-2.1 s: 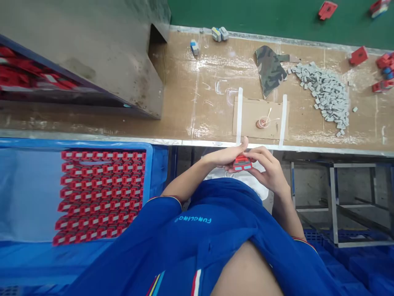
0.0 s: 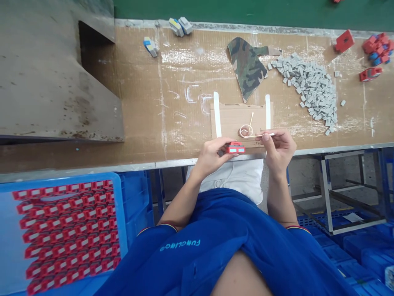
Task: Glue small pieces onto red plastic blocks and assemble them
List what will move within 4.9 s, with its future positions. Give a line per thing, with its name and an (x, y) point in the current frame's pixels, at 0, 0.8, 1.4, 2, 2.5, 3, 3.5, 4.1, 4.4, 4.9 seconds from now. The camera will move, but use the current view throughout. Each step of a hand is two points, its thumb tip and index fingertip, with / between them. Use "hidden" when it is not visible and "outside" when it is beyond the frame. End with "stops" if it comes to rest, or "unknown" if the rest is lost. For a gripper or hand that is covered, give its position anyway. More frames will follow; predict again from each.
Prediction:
red plastic block with pale windows: (236, 148) (236, 150) (235, 147) (214, 136) (218, 141) (221, 143) stops
cotton swab: (259, 136) (248, 146) (255, 131) (253, 134) stops
small grey plastic piece: hidden hidden hidden hidden (300, 106) (287, 127) (274, 133) (232, 148) (231, 147) (228, 145)
left hand: (239, 155)/(237, 144) (237, 154)/(238, 146) (236, 155)/(237, 143) (216, 144)/(216, 124) (222, 150)/(220, 125) (223, 151)/(224, 133) (227, 155)/(227, 135) (230, 158)/(233, 139) (230, 157)/(233, 140) (229, 154)/(231, 139)
right hand: (262, 134)/(264, 136) (245, 147)/(245, 148) (255, 133)/(253, 132) (304, 105)/(300, 102) (299, 109)/(296, 105) (286, 126)/(286, 121) (276, 135)/(275, 137) (234, 149)/(234, 151) (234, 148)/(233, 151) (231, 147)/(227, 153)

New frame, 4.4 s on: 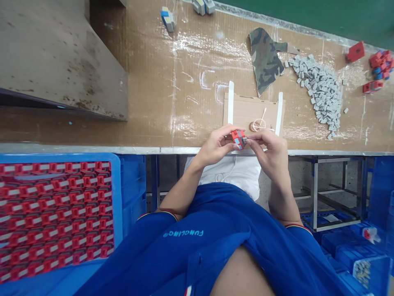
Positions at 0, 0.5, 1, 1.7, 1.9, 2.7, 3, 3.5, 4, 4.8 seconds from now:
red plastic block with pale windows: (238, 138) (236, 136) (241, 142) (241, 142) (241, 144) (241, 143) (242, 145) (240, 144) (239, 145) (243, 140)
small grey plastic piece: (245, 139) (241, 137) (245, 145) (243, 147) (242, 149) (243, 148) (244, 147) (243, 145) (241, 146) hidden
left hand: (243, 149)/(247, 132) (242, 145)/(243, 132) (243, 154)/(249, 133) (241, 152)/(248, 137) (241, 153)/(248, 141) (241, 151)/(246, 140) (241, 152)/(249, 141) (240, 153)/(247, 140) (241, 157)/(247, 139) (245, 151)/(247, 132)
right hand: (248, 140)/(246, 144) (245, 139)/(239, 144) (247, 146)/(247, 149) (246, 149)/(245, 153) (246, 151)/(247, 157) (243, 151)/(245, 157) (247, 153)/(245, 156) (245, 152)/(245, 158) (245, 152)/(247, 159) (265, 124)/(262, 123)

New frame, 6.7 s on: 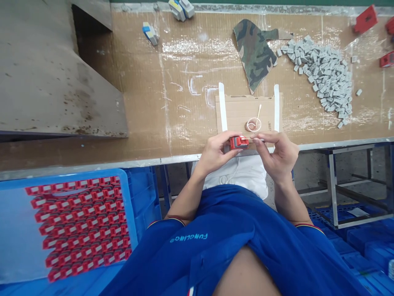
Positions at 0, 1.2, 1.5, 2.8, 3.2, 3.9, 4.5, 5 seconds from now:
red plastic block with pale windows: (239, 142) (238, 143) (209, 149) (182, 164) (200, 152) (224, 144) (238, 181) (224, 181)
cotton swab: (252, 139) (260, 125) hidden hidden hidden hidden (264, 127) (264, 127)
grey block with blue and yellow top: (150, 34) (150, 34) (150, 34) (211, 145) (237, 138) (239, 139) (241, 162) (230, 162)
left hand: (243, 152)/(243, 136) (242, 153)/(241, 137) (216, 158)/(215, 141) (188, 180)/(186, 149) (205, 168)/(207, 135) (232, 155)/(230, 136) (239, 194)/(241, 156) (216, 192)/(227, 152)
right hand: (254, 141)/(256, 141) (263, 124)/(263, 125) (226, 101)/(226, 71) (203, 162)/(195, 129) (220, 158)/(233, 122) (228, 156)/(231, 136) (239, 188)/(245, 161) (215, 196)/(228, 150)

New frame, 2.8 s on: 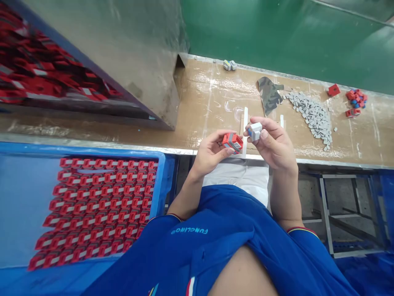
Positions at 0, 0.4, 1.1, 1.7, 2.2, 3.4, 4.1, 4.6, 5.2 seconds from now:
red plastic block with pale windows: (233, 142) (243, 137) (252, 140) (262, 160) (254, 158) (243, 150) (245, 149) (250, 151) (249, 152)
grey block with blue and yellow top: (254, 132) (265, 133) (262, 138) (264, 150) (257, 149) (247, 142) (248, 142) (255, 144) (253, 145)
left hand: (236, 151)/(236, 135) (246, 146)/(248, 129) (259, 145)/(255, 136) (263, 168)/(266, 145) (252, 161)/(255, 143) (234, 142)/(246, 138) (240, 142)/(241, 136) (252, 146)/(249, 138) (250, 145)/(248, 139)
right hand: (259, 133)/(250, 121) (259, 139)/(266, 123) (256, 146)/(259, 134) (262, 166)/(269, 146) (249, 166)/(259, 139) (240, 152)/(239, 132) (241, 155)/(249, 130) (248, 155)/(259, 131) (243, 160)/(259, 134)

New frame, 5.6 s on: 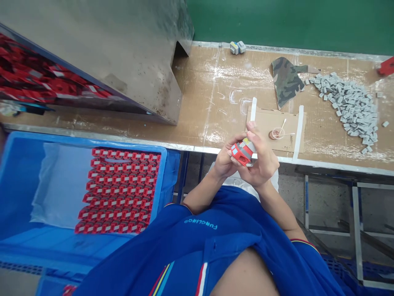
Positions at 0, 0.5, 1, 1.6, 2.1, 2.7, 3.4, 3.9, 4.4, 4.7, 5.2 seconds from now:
red plastic block with pale windows: (241, 154) (234, 146) (234, 138) (237, 138) (242, 137) (236, 137) (235, 137) (236, 139) (237, 144) (238, 145) (240, 146)
grey block with blue and yellow top: (249, 146) (241, 138) (240, 130) (243, 129) (249, 129) (242, 129) (241, 129) (241, 130) (243, 136) (244, 136) (247, 137)
left hand: (243, 140)/(245, 134) (228, 131)/(241, 130) (229, 130)/(241, 125) (233, 133)/(246, 127) (236, 133)/(246, 126) (233, 133)/(244, 129) (229, 136)/(240, 126) (231, 132)/(238, 125) stops
right hand: (232, 163)/(248, 132) (229, 147)/(236, 123) (226, 140)/(235, 118) (230, 140)/(239, 117) (234, 138)/(244, 120) (229, 139)/(237, 120) (229, 137)/(236, 119) (229, 140)/(235, 119) (231, 147)/(239, 122) (230, 148)/(242, 121) (233, 148)/(244, 123)

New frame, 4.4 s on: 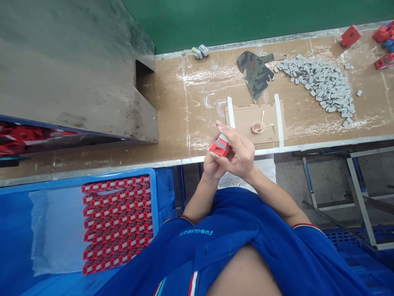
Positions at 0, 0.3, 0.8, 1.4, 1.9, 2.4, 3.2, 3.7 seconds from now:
red plastic block with pale windows: (219, 148) (220, 148) (223, 149) (224, 149) (225, 149) (226, 153) (221, 180) (230, 1)
grey block with blue and yellow top: (223, 138) (225, 138) (228, 139) (229, 140) (230, 140) (231, 144) (222, 166) hidden
left hand: (213, 137)/(220, 128) (214, 136)/(220, 129) (214, 137)/(220, 129) (218, 138)/(223, 132) (220, 143)/(226, 134) (219, 145)/(227, 137) (201, 192)/(232, 165) outside
right hand: (210, 155)/(213, 127) (210, 156)/(214, 125) (213, 154)/(218, 127) (216, 154)/(219, 128) (217, 156)/(220, 129) (217, 160)/(221, 131) (244, 211)/(235, 163) (289, 122)/(284, 124)

